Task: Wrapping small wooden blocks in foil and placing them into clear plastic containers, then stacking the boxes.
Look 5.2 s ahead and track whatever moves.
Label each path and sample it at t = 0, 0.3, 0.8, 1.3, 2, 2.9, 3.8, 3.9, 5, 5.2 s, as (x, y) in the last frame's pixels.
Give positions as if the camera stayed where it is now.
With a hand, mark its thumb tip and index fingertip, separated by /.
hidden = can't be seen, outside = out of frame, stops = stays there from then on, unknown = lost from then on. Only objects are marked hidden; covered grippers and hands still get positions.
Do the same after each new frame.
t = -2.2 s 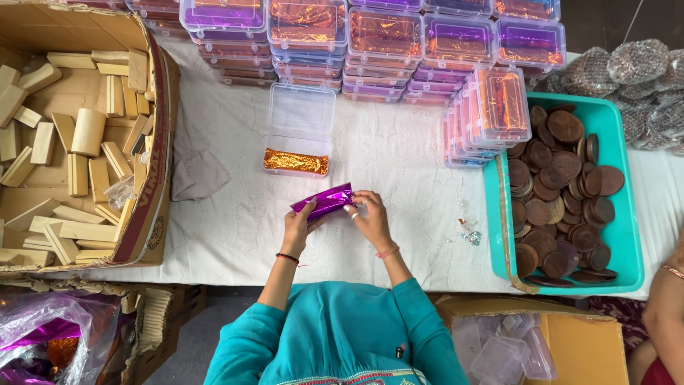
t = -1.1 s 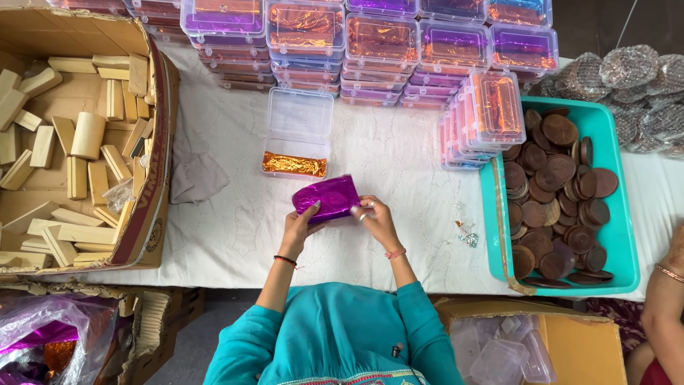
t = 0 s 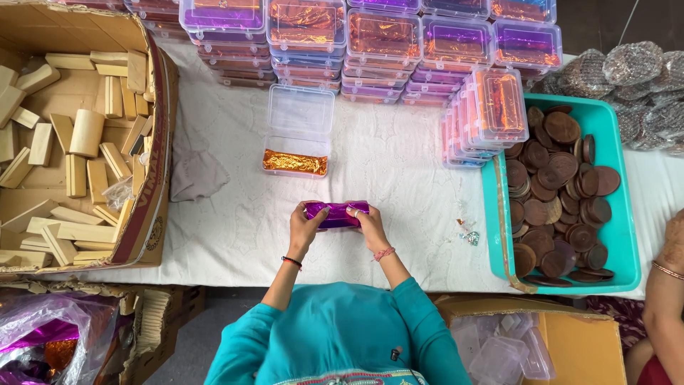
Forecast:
purple foil-wrapped block: (338, 214) (336, 216) (333, 218) (327, 234) (290, 176) (286, 140) (290, 137) (289, 135) (286, 180) (286, 190)
clear plastic box with hinged lid: (297, 153) (297, 153) (297, 153) (297, 153) (297, 153) (297, 153) (297, 152) (296, 151) (289, 192) (289, 200)
left hand: (325, 209)/(319, 205) (324, 212)/(318, 202) (319, 212)/(321, 207) (309, 234)/(316, 221) (232, 212)/(236, 207) (286, 150)/(290, 140) (278, 146)/(284, 141) (273, 141)/(277, 136) (266, 199)/(263, 183) (265, 207)/(264, 194)
right hand: (349, 208)/(345, 208) (351, 211)/(348, 210) (356, 209)/(351, 202) (346, 232)/(337, 216) (319, 188)/(316, 179) (307, 154)/(304, 142) (318, 152)/(316, 145) (328, 137)/(329, 129) (306, 216)/(313, 193) (305, 224)/(312, 200)

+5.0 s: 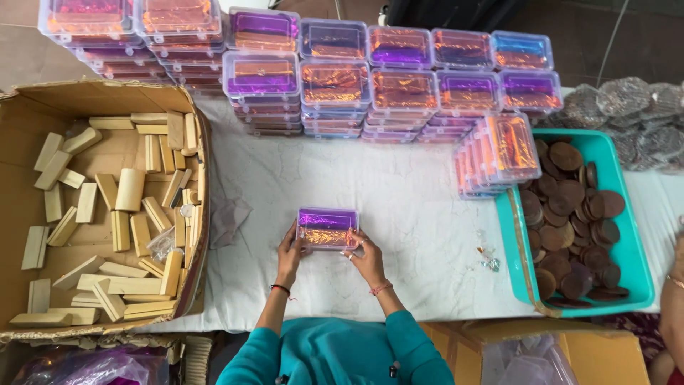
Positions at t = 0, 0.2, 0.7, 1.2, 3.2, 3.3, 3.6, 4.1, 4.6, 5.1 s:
purple foil-wrapped block: (327, 219) (327, 228) (352, 238) (357, 240) (532, 13) stops
clear plastic box with hinged lid: (327, 229) (328, 237) (353, 248) (358, 249) (533, 22) stops
clear box of orange foil blocks: (513, 145) (513, 145) (513, 145) (513, 145) (513, 145) (513, 145) (513, 145) (501, 133) (535, 74) (538, 65)
left hand: (302, 235)/(296, 220) (301, 244)/(298, 231) (301, 255)/(310, 250) (293, 282)/(303, 276) (268, 305)/(279, 310) (268, 305)/(279, 310) (268, 289)/(281, 290) (266, 284)/(278, 287) (264, 291)/(275, 294) (266, 293)/(276, 295)
right hand: (344, 251)/(350, 228) (344, 258)/(349, 235) (362, 269)/(360, 248) (373, 271)/(371, 252) (534, 92)/(542, 73) (534, 100)/(540, 84) (468, 204)/(484, 188) (477, 155)/(491, 132) (525, 110)/(527, 94) (499, 121)/(514, 96)

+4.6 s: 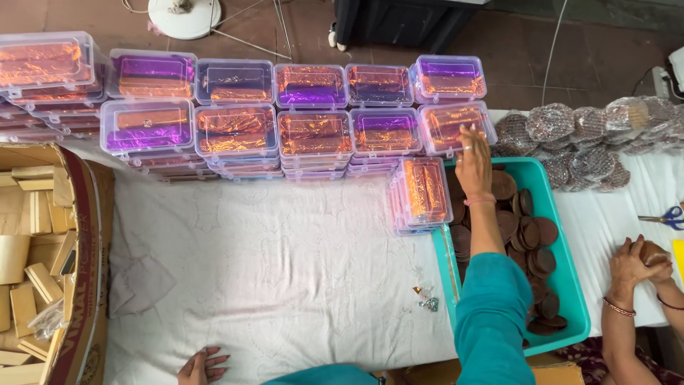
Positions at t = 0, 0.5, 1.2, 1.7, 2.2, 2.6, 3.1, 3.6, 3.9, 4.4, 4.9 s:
clear box of orange foil blocks: (424, 190) (424, 190) (376, 123) (382, 82) (376, 78) stops
clear box of blue and orange foil blocks: hidden hidden (403, 205) (403, 205) (412, 195) (370, 198) (387, 128) stops
clear box of purple and orange foil blocks: hidden hidden hidden hidden hidden (412, 213) (412, 213) (398, 221) (318, 220) (294, 81) (302, 76)
right hand: (461, 152)/(460, 138) (436, 163)/(448, 140) (387, 144)/(380, 125) (398, 105)/(386, 91) (389, 211)/(410, 186) (378, 218)/(375, 205) (396, 154)/(391, 137) (382, 244)/(399, 216) (345, 239)/(338, 214) (324, 110)/(310, 91) (376, 153)/(399, 139)

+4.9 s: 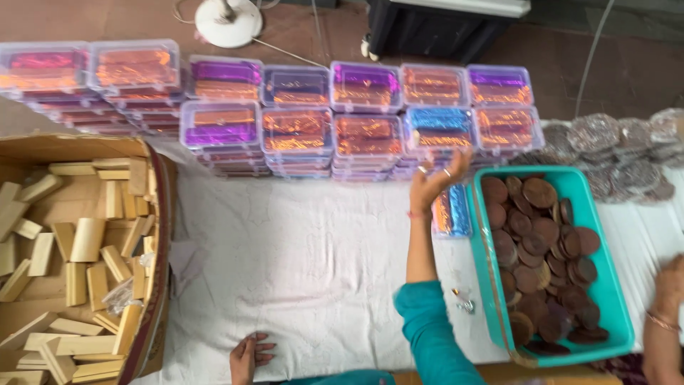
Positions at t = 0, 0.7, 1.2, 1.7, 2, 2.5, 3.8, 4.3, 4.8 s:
clear box of blue and orange foil blocks: (450, 211) (368, 252) (363, 146) (369, 128) (377, 116) stops
pale wiping cloth: (187, 264) (187, 264) (187, 264) (187, 264) (187, 264) (187, 264) (281, 298) (279, 302) (288, 296)
pair of pale wooden blocks: (81, 287) (81, 287) (81, 287) (81, 287) (81, 287) (81, 287) (101, 242) (79, 230) (287, 234)
left hand: (252, 334)/(265, 335) (251, 337)/(262, 337) (253, 337)/(264, 337) (252, 334)/(264, 334) (259, 328)/(271, 328) (272, 346)/(274, 335) (113, 250)/(100, 250) (92, 244)/(67, 239) (275, 251)/(277, 234)
right hand: (426, 158)/(451, 146) (389, 275)/(383, 263) (391, 176)/(385, 171) (381, 155)/(376, 140) (354, 235)/(364, 214) (278, 301)/(273, 289) (305, 287)/(303, 285) (303, 287)/(300, 285) (310, 283)/(313, 285)

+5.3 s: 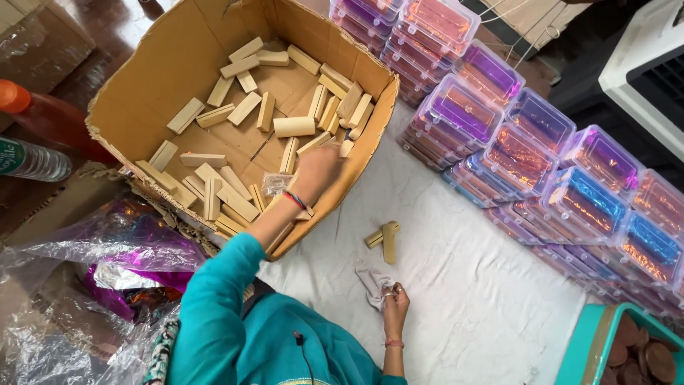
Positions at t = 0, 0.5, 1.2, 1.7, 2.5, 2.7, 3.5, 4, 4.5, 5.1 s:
pale wiping cloth: (374, 284) (375, 281) (373, 277) (374, 282) (374, 277) (378, 283) (378, 281) (428, 313) (467, 321) (479, 356)
pale wooden block: hidden hidden hidden (361, 93) (361, 93) (361, 93) (365, 88) (379, 242) (375, 263) (375, 263)
pale wooden block: (360, 110) (360, 110) (360, 110) (360, 110) (360, 110) (360, 110) (372, 96) (379, 244) (436, 287) (446, 310)
left hand: (345, 165)/(337, 162) (305, 167)/(299, 163) (365, 115)/(352, 88) (330, 142)/(338, 117) (357, 113)/(354, 94) (362, 129)/(358, 108) (365, 115)/(353, 93) (374, 254)/(367, 224) (419, 284)/(429, 278) (427, 293)/(440, 277)
right hand: (385, 287)/(386, 289) (385, 284)/(384, 281) (386, 287)/(383, 285) (383, 289)/(384, 285) (383, 288)/(383, 286) (386, 289)/(387, 284) (387, 285)/(385, 282) (435, 322)/(428, 302) (430, 322)/(439, 301) (444, 339)/(455, 313)

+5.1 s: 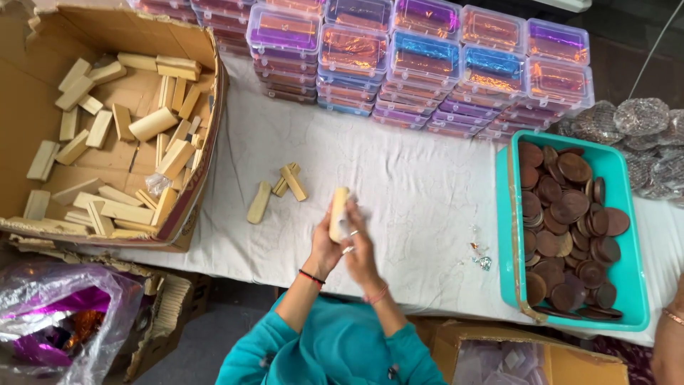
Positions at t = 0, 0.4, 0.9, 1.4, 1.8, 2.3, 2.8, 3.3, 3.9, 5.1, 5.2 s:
pale wiping cloth: (348, 227) (341, 222) (330, 222) (349, 208) (339, 216) (348, 202) (354, 204) (367, 200) (355, 218) (373, 199) (358, 204)
pale wooden block: (339, 213) (340, 202) (339, 192) (348, 197) (343, 188) (349, 196) (354, 203) (360, 211) (349, 191) (367, 209) (357, 188)
left hand: (329, 211)/(336, 192) (329, 205)/(346, 196) (327, 201)/(336, 181) (338, 199)/(346, 180) (333, 194)/(348, 186) (338, 199)/(350, 187) (345, 203)/(354, 193) (352, 201)/(361, 195) (342, 188)/(338, 169) (357, 201)/(364, 189) (349, 190)/(353, 174)
right hand: (348, 236)/(345, 211) (336, 236)/(331, 211) (333, 236)/(320, 213) (347, 221)/(341, 198) (345, 222)/(343, 188) (352, 214)/(348, 182) (355, 208)/(361, 177) (362, 199)/(370, 174) (356, 223)/(359, 195) (368, 204)/(378, 179) (358, 215)/(368, 189)

